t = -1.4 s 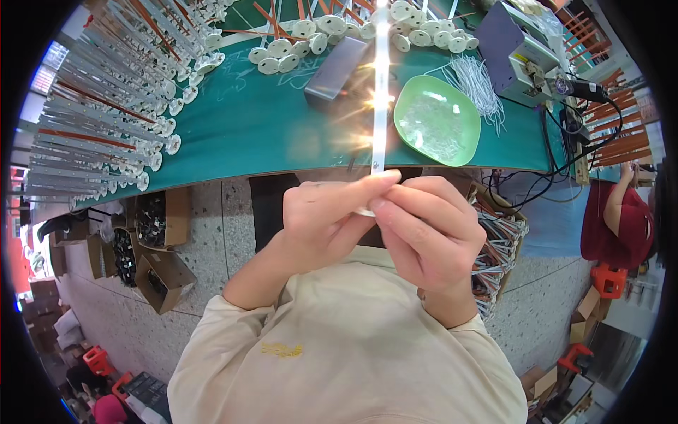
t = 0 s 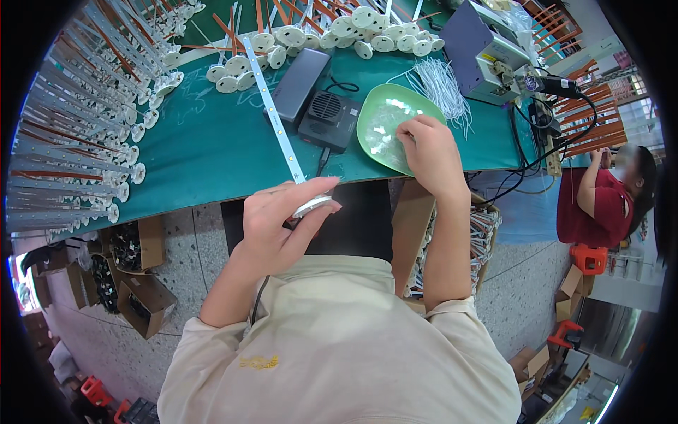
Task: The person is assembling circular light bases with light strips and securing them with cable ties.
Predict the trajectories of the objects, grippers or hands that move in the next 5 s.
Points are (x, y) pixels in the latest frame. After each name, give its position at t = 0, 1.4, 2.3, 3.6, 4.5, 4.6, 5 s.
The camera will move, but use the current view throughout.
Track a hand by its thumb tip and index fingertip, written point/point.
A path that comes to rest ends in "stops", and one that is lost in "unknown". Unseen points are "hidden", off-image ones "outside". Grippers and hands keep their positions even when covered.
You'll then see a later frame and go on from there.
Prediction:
LED strip with round white base: (281, 132) (296, 122) (285, 122) (247, 167) (223, 46) stops
small clear plastic piece: hidden (372, 184) (365, 203) (340, 217) hidden hidden hidden
left hand: (327, 210)/(335, 181) (361, 187)/(355, 135) (338, 192)/(357, 120) (311, 246)/(338, 177) (242, 14)/(239, 7) outside outside
right hand: (405, 134)/(405, 132) (383, 175)/(396, 159) (383, 206)/(394, 199) (361, 216)/(357, 215) (474, 138)/(468, 140) (473, 138)/(472, 132) (472, 149)/(471, 148)

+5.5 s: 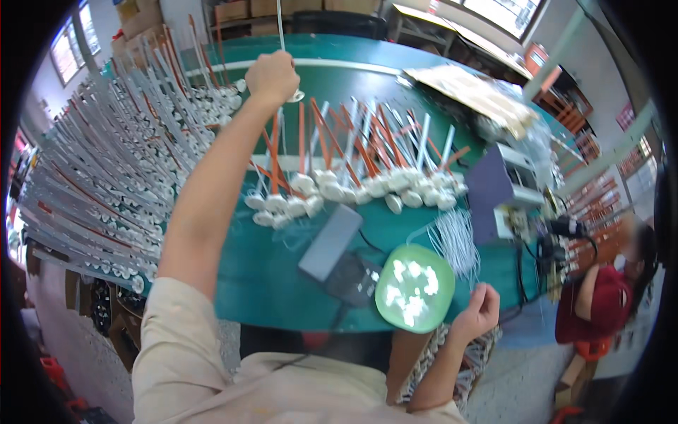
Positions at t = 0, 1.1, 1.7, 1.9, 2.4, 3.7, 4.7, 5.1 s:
LED strip with round white base: (283, 48) (319, 391) (349, 374) (323, 357) (312, 322) (339, 355) (327, 381) (347, 402)
small clear plastic piece: hidden hidden hidden hidden hidden (368, 328) (376, 344) (373, 374)
left hand: (290, 72)/(289, 66) (321, 365)/(328, 363) (324, 365)/(328, 354) (320, 362)/(329, 358) (318, 330)/(327, 316) (359, 332)/(362, 314) (339, 356)/(346, 323) (348, 362)/(370, 342)
right hand: (481, 286)/(480, 286) (348, 364)/(355, 361) (347, 366)/(353, 365) (355, 360)/(357, 358) (411, 300)/(413, 290) (373, 328)/(373, 321) (393, 349)/(394, 347) (383, 374)/(391, 376)

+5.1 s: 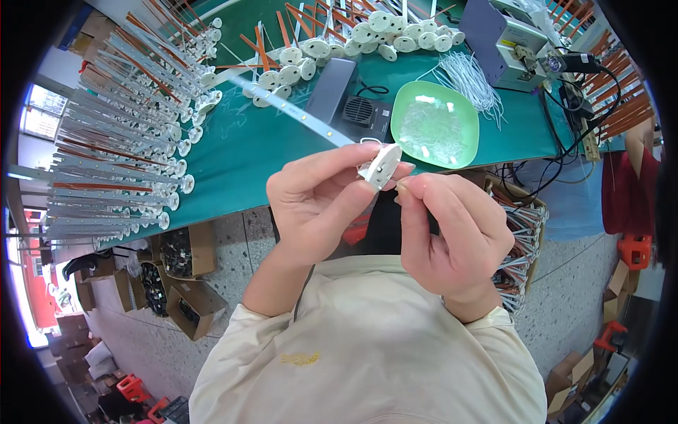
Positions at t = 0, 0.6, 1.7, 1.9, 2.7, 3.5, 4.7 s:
LED strip with round white base: (314, 124) (301, 138) (284, 170) (284, 164) (247, 43) hidden hidden
LED strip with round white base: hidden hidden hidden hidden hidden (157, 69) (346, 141)
left hand: (362, 181)/(377, 140) (380, 204)/(378, 160) (367, 250)/(344, 182) (369, 238)/(351, 176) (283, 58)/(280, 45) (203, 76)/(196, 68) (354, 235)/(368, 208)
right hand: (409, 187)/(416, 177) (404, 198)/(407, 181) (390, 217)/(389, 201) (389, 216)/(385, 198) (492, 118)/(493, 115) (487, 108)/(492, 102) (373, 232)/(377, 213)

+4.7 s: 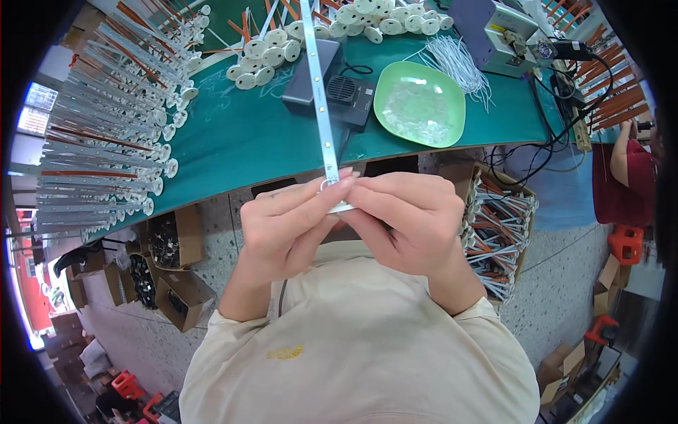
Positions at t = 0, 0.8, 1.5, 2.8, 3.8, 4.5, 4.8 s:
LED strip with round white base: (322, 114) (276, 89) (315, 54) (264, 91) (237, 72) (235, 28) hidden
small clear plastic piece: hidden hidden (387, 119) (358, 133) hidden hidden hidden
left hand: (333, 212)/(345, 181) (318, 177)/(303, 130) (376, 130)/(357, 73) (340, 145)/(329, 84) (306, 107)/(322, 79) (271, 85)/(252, 61) (163, 187)/(157, 178)
right hand: (351, 208)/(354, 186) (418, 112)/(418, 107) (400, 104)/(394, 98) (369, 133)/(373, 122) (412, 123)/(410, 104) (507, 113)/(497, 119) (499, 100)/(490, 109)

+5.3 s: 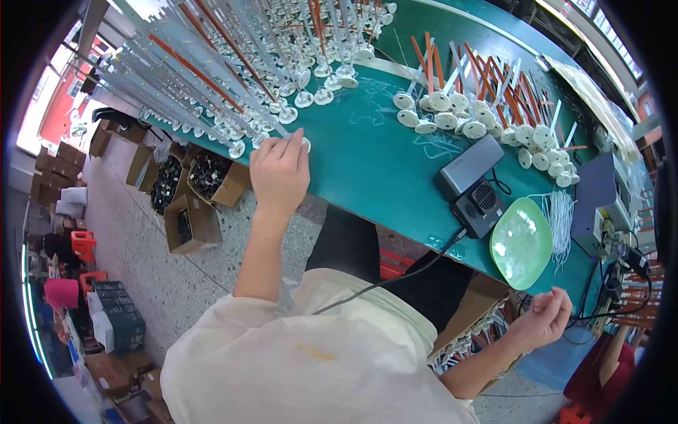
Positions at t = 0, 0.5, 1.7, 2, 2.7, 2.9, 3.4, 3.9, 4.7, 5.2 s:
LED strip with round white base: (260, 104) (537, 252) (494, 241) (478, 228) (473, 240) (481, 252) (465, 254) (469, 260) (481, 274) (482, 276)
small clear plastic piece: hidden hidden hidden hidden (492, 277) (477, 285) (475, 282) (463, 291) (460, 315) (461, 321)
left hand: (304, 145)/(301, 132) (473, 259)/(481, 256) (425, 289)/(440, 276) (424, 277)/(437, 267) (453, 261)/(476, 226) (460, 280)/(483, 242) (457, 294)/(483, 245) (445, 326)/(473, 253) (430, 337)/(480, 267) (417, 350)/(476, 281)
right hand: (559, 294)/(554, 290) (462, 283)/(487, 280) (530, 260)/(535, 253) (520, 263)/(522, 255) (498, 281)/(514, 284) (477, 284)/(498, 286) (474, 281)/(494, 285) (455, 292)/(480, 291) (437, 322)/(466, 319) (444, 315)/(471, 316)

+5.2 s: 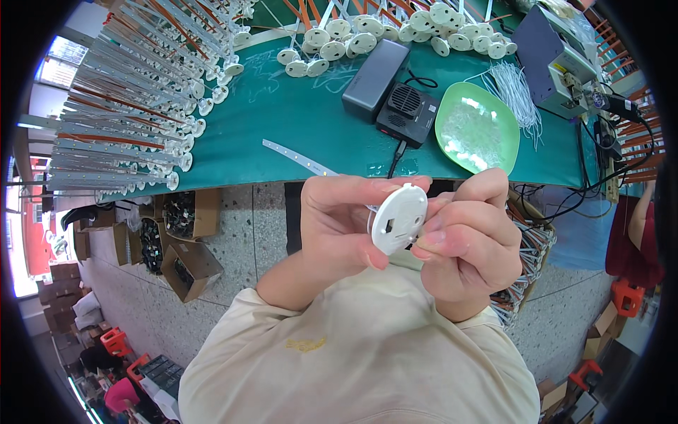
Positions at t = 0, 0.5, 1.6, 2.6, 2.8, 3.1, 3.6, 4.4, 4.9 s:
LED strip with round white base: (332, 175) (330, 168) (282, 30) hidden hidden hidden hidden hidden hidden
LED strip with round white base: hidden hidden hidden (303, 62) (372, 111) (388, 123) (391, 128) (331, 114) (347, 121)
small clear plastic piece: (411, 245) (397, 246) hidden hidden hidden hidden hidden hidden hidden
left hand: (357, 300)/(394, 188) (369, 303)/(388, 194) (312, 72)/(302, 49) (340, 154)/(324, 120) (390, 210)/(385, 179) (396, 219)/(402, 193) (396, 230)/(403, 202) (367, 202)/(350, 160) (356, 217)/(346, 175)
right hand: (391, 246)/(415, 234) (394, 234)/(412, 229) (552, 185)/(531, 188) (473, 193)/(452, 205) (399, 207)/(421, 170) (404, 216)/(417, 196) (400, 226)/(411, 210) (466, 142)/(467, 133) (478, 130)/(478, 123)

